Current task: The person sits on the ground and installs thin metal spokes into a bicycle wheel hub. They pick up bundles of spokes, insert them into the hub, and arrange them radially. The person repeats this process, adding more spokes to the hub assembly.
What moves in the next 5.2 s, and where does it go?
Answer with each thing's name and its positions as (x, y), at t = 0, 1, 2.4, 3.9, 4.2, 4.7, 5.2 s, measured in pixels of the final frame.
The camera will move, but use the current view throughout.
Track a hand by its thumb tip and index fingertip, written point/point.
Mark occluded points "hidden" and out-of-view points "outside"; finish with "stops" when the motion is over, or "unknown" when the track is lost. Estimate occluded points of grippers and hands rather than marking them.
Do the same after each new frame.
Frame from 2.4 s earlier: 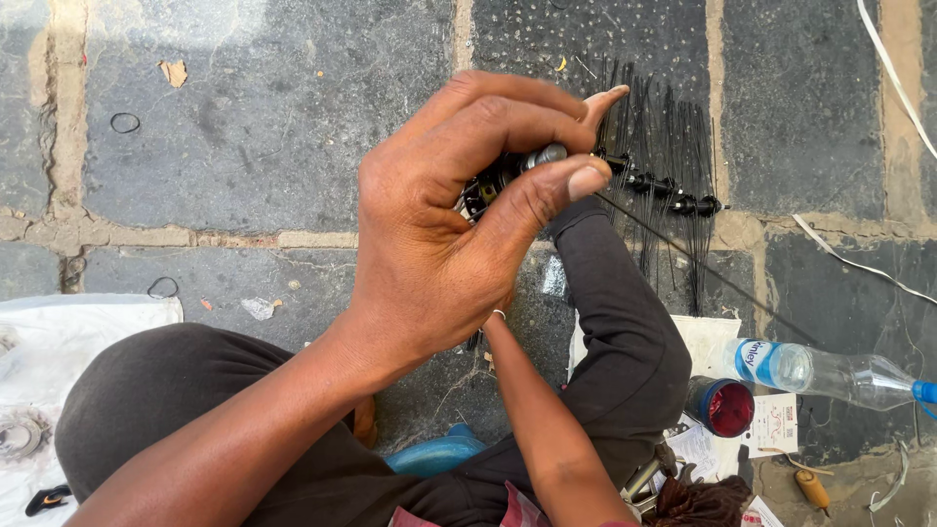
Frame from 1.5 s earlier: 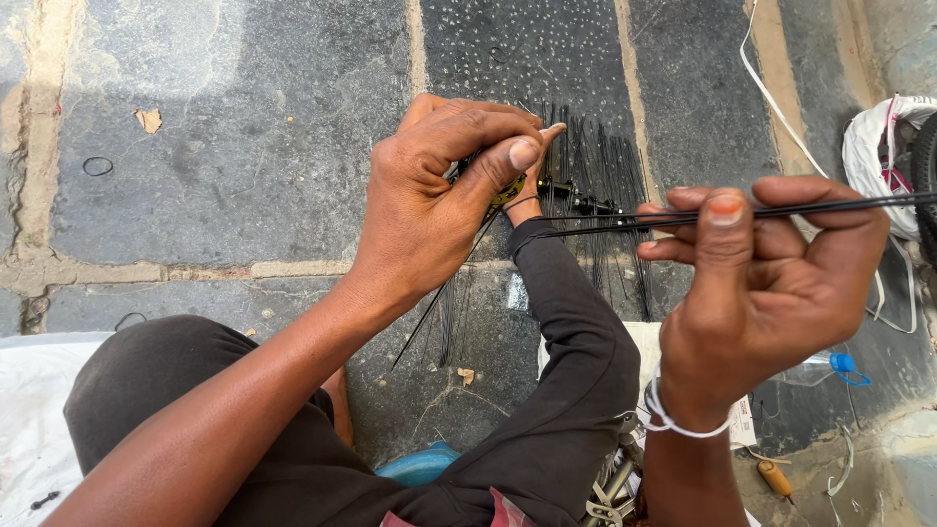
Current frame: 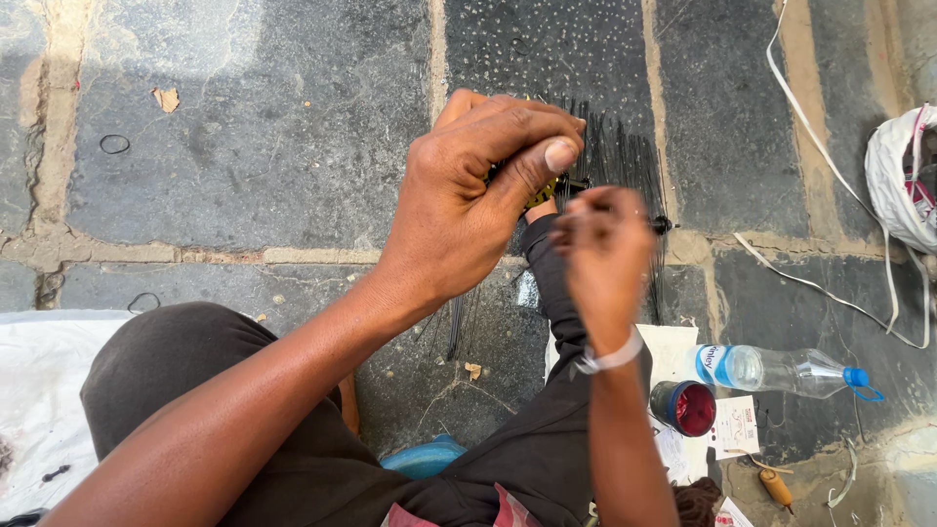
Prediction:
black bicycle hub with spokes: (533, 190) (550, 209) (569, 253) (524, 183) (512, 195) (573, 291) (540, 286)
left hand: (571, 154)/(577, 144) (586, 166)/(587, 152) (596, 222)/(590, 225) (540, 103)/(540, 117) (503, 93)/(514, 117) (612, 194)/(601, 195) (515, 81)/(527, 163)
right hand: (571, 219)/(572, 218) (503, 261)/(529, 246) (549, 251)/(582, 211) (638, 305)/(658, 247) (764, 305)/(765, 226) (696, 191)/(707, 147) (547, 319)/(548, 274)

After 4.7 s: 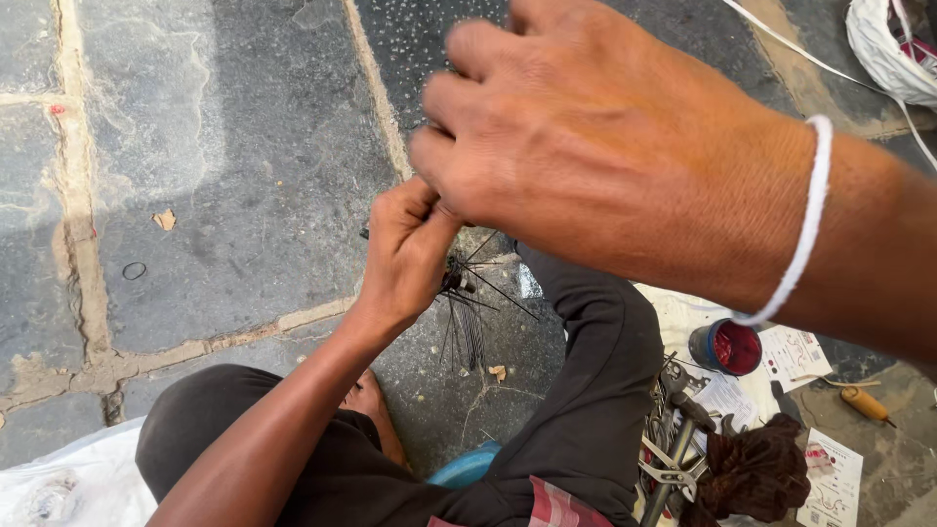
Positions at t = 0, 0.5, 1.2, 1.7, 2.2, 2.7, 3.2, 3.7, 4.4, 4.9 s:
black bicycle hub with spokes: (451, 275) (438, 281) (441, 284) (454, 292) (444, 288) (429, 266) (410, 257) (397, 256) (420, 268) (404, 221)
left hand: (464, 184)/(476, 187) (330, 128)/(399, 183) (423, 153)/(464, 199) (408, 172)/(430, 232) (363, 139)/(399, 216) (355, 134)/(385, 201) (320, 122)/(363, 187) (317, 118)/(366, 180) (373, 135)/(407, 210) (343, 151)/(374, 201)
right hand: (492, 160)/(474, 124) (497, 311)/(487, 271) (572, 189)/(556, 183) (524, 276)/(516, 246) (494, 306)/(489, 293) (444, 318)/(454, 318) (432, 287)/(446, 289) (428, 344)/(433, 301) (507, 194)/(506, 191) (451, 310)/(472, 298)

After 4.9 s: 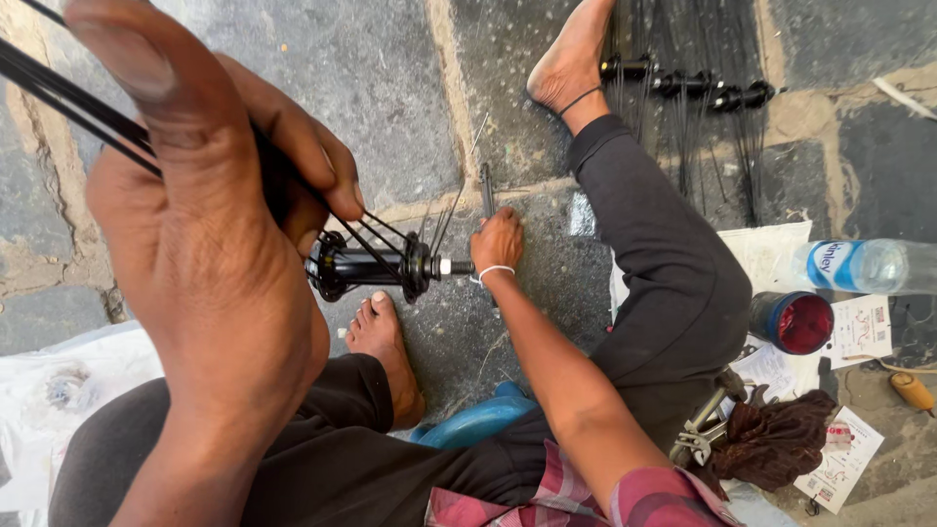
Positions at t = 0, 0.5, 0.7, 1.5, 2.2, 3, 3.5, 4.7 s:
black bicycle hub with spokes: (369, 266) (369, 266) (370, 288) (475, 422) (446, 431) (460, 431) (430, 383) (448, 260)
bundle of thin black spokes: (488, 198) (501, 243) (545, 296) (655, 489) (691, 518) (648, 500) (651, 395) (813, 393)
left hand: (175, 141)/(319, 194) (115, 140)/(265, 194) (77, 96)/(250, 172) (278, 86)/(404, 222) (210, 88)/(346, 235) (189, 98)/(332, 250) (133, 19)/(289, 184) outside/(265, 62)
right hand: (478, 228)/(506, 215) (504, 211)/(506, 218) (565, 224)/(559, 231) (668, 508)/(664, 456) outside/(728, 491) (655, 512)/(657, 466) (624, 382)/(613, 332) (908, 420)/(807, 300)

